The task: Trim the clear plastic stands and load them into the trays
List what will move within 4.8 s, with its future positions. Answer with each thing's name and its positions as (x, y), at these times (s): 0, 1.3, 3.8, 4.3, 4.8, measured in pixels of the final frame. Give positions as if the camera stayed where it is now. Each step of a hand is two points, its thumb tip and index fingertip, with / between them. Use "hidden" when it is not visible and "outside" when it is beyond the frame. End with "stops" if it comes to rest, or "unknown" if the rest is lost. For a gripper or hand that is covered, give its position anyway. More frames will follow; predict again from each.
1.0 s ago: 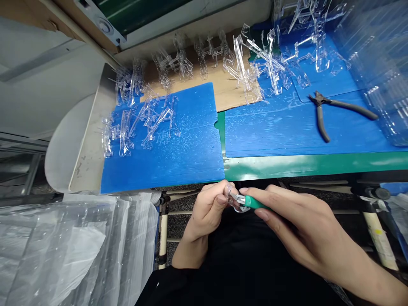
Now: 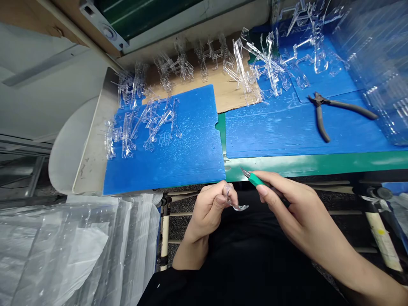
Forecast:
green craft knife: (257, 181) (274, 196) (224, 141) (245, 132) (245, 132)
gray-handled cutting pliers: (330, 110) (330, 110) (330, 110) (330, 110) (335, 123)
clear plastic stand: (233, 200) (243, 214) hidden hidden hidden
left hand: (224, 196)/(236, 206) (232, 207)/(239, 229) unknown
right hand: (257, 187)/(245, 174) (245, 202)/(248, 217) (223, 153)/(224, 150) (298, 121)/(323, 97) (341, 136)/(341, 134)

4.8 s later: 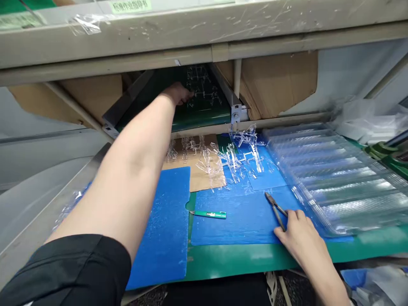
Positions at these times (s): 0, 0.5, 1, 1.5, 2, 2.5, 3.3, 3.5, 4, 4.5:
gray-handled cutting pliers: (278, 211) (227, 275) (220, 303) (221, 302) (228, 261) (249, 290) (244, 274) (231, 281) (228, 283) hidden
clear plastic stand: (184, 141) (178, 233) (189, 282) (196, 275) (210, 241) (170, 212) (171, 207) stops
clear plastic stand: (213, 138) (223, 220) (236, 257) (243, 262) (249, 229) (246, 231) (222, 232) (212, 244) (210, 253) (199, 191)
clear zigzag plastic runner: (198, 139) (202, 223) (214, 266) (220, 268) (229, 232) (230, 231) (244, 235) (232, 247) (230, 256) hidden
right hand: (283, 223)/(284, 220) outside/(213, 304) outside outside (216, 283)/(228, 289) outside (235, 295)/(235, 297) (221, 303)/(223, 303) outside unknown

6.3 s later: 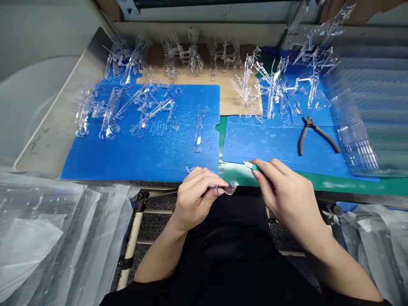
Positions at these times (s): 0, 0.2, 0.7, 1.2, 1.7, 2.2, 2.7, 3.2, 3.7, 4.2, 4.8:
green craft knife: (256, 168) (257, 172) (268, 198) (258, 181) (260, 201) (268, 203) (281, 190) (275, 194) (278, 194) (263, 204) (284, 185)
clear plastic stand: (218, 186) (218, 178) (226, 186) (231, 193) (236, 196) (239, 197) (236, 197) (218, 176) (237, 188) (230, 190) (236, 199)
left hand: (222, 188)/(227, 188) (217, 179)/(225, 188) (224, 186)/(231, 197) (221, 187)/(234, 201) (231, 193)/(237, 205) (235, 194)/(238, 206) (228, 187)/(238, 201) (170, 168)/(198, 157) (239, 190)/(245, 189) (241, 199)/(235, 191) (255, 212)/(243, 204)
right hand: (254, 176)/(250, 167) (255, 176)/(248, 166) (249, 198)/(242, 186) (258, 187)/(246, 176) (259, 209)/(246, 192) (265, 211)/(256, 195) (263, 189)/(260, 178) (248, 194)/(251, 196) (258, 200)/(259, 185) (262, 208)/(252, 200) (270, 182)/(267, 179)

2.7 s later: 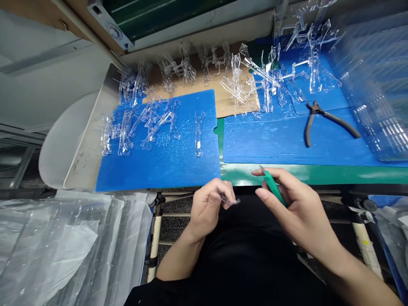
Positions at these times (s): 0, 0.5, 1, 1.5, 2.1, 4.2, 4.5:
green craft knife: (273, 187) (268, 191) (268, 192) (256, 203) (280, 182) (400, 242) (279, 212)
clear plastic stand: (199, 133) (199, 133) (199, 133) (199, 133) (199, 133) hidden (232, 193)
clear plastic stand: (228, 198) (210, 179) (231, 189) (222, 191) (231, 201) hidden hidden
left hand: (213, 189)/(230, 202) (163, 176)/(188, 162) (232, 191)/(238, 189) (229, 199)/(228, 192) (245, 212)/(237, 204) unknown
right hand: (255, 187)/(251, 177) (242, 194)/(245, 196) (249, 200)/(248, 184) (256, 207)/(246, 200) (264, 180)/(263, 177) outside/(394, 240) (281, 215)/(269, 202)

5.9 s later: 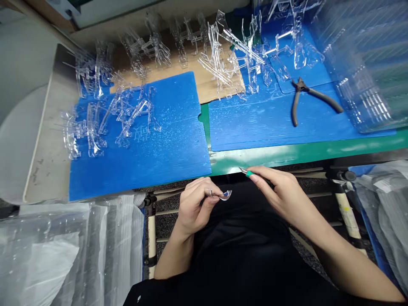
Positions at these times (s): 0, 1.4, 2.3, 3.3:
green craft knife: (251, 174) (235, 205) (231, 213) (229, 198)
clear plastic stand: (219, 195) (217, 206) (217, 214) (216, 200)
left hand: (219, 197)/(223, 199) (208, 211)/(221, 217) (207, 217)/(221, 225) (204, 200)/(222, 212)
right hand: (252, 175)/(245, 172) (242, 212)/(216, 196) (240, 219)/(219, 204) (237, 205)/(222, 184)

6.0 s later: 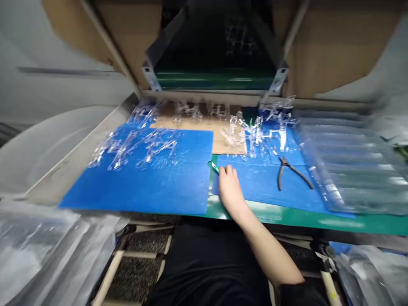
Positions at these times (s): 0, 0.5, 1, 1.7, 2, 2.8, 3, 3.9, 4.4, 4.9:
green craft knife: (216, 168) (229, 174) stops
gray-handled cutting pliers: (289, 171) (289, 171) (301, 184) (230, 235) (226, 230) (226, 215) (234, 230) (243, 227) (223, 234) (226, 232)
clear plastic stand: (231, 36) (231, 36) (226, 49) (217, 206) (216, 207) (202, 189) (193, 173) (194, 169) stops
clear plastic stand: (249, 38) (249, 38) (260, 54) (259, 199) (258, 202) (244, 188) (244, 188) (224, 185) (211, 205) (214, 207)
clear zigzag plastic runner: (240, 37) (240, 37) (245, 43) (238, 204) (238, 207) (230, 190) (230, 190) (242, 188) (231, 205) (235, 209)
right hand: (223, 178)/(217, 171) (286, 187)/(299, 181) (299, 196)/(303, 193) (226, 250)/(225, 248) (223, 247)/(222, 246) (218, 227)/(223, 235) (226, 243)/(230, 251) (233, 240)/(232, 245) (218, 249)/(219, 252) (220, 249)/(220, 254)

